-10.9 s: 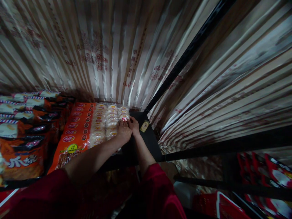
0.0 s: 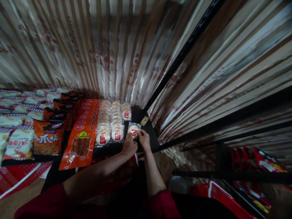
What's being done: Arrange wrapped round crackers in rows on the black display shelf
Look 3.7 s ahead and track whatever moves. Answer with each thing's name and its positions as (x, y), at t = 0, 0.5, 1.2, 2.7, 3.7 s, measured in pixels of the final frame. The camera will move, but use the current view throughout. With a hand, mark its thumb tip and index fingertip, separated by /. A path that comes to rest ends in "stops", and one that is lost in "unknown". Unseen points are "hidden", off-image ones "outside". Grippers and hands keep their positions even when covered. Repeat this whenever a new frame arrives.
wrapped round white cracker: (133, 131) (131, 125) (129, 120) (128, 118) (127, 118)
left hand: (134, 142)/(133, 133) (135, 137)/(132, 127) (134, 130)/(131, 122) (132, 127)/(131, 120) (134, 138)/(135, 135)
right hand: (138, 131)/(136, 131) (136, 125)/(135, 124) (134, 120)/(133, 119) (133, 120)/(132, 119) (136, 129)/(134, 126)

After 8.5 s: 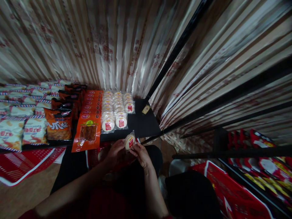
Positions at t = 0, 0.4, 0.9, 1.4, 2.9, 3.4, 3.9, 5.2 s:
wrapped round white cracker: (130, 142) (132, 139) (136, 135) (138, 129) (133, 113) (132, 111) stops
left hand: (127, 144)/(128, 143) (132, 140)/(130, 140) (131, 134)/(133, 134) (132, 130)/(135, 127) (137, 120)/(134, 116) (136, 117)/(134, 114) (135, 118)/(134, 114) (137, 130)/(138, 126)
right hand: (133, 144)/(133, 144) (135, 143)/(136, 141) (139, 136)/(138, 133) (140, 130)/(140, 129) (137, 114)/(136, 113) (136, 113)/(135, 112) (134, 114)/(134, 111) (136, 127)/(134, 121)

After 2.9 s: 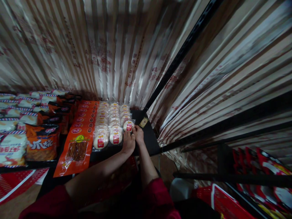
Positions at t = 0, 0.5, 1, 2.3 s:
left hand: (132, 135)/(130, 129) (132, 132)/(130, 127) (131, 132)/(130, 127) (132, 148)/(133, 143)
right hand: (133, 127)/(132, 126) (132, 126)/(131, 125) (130, 128)/(130, 124) (132, 143)/(130, 136)

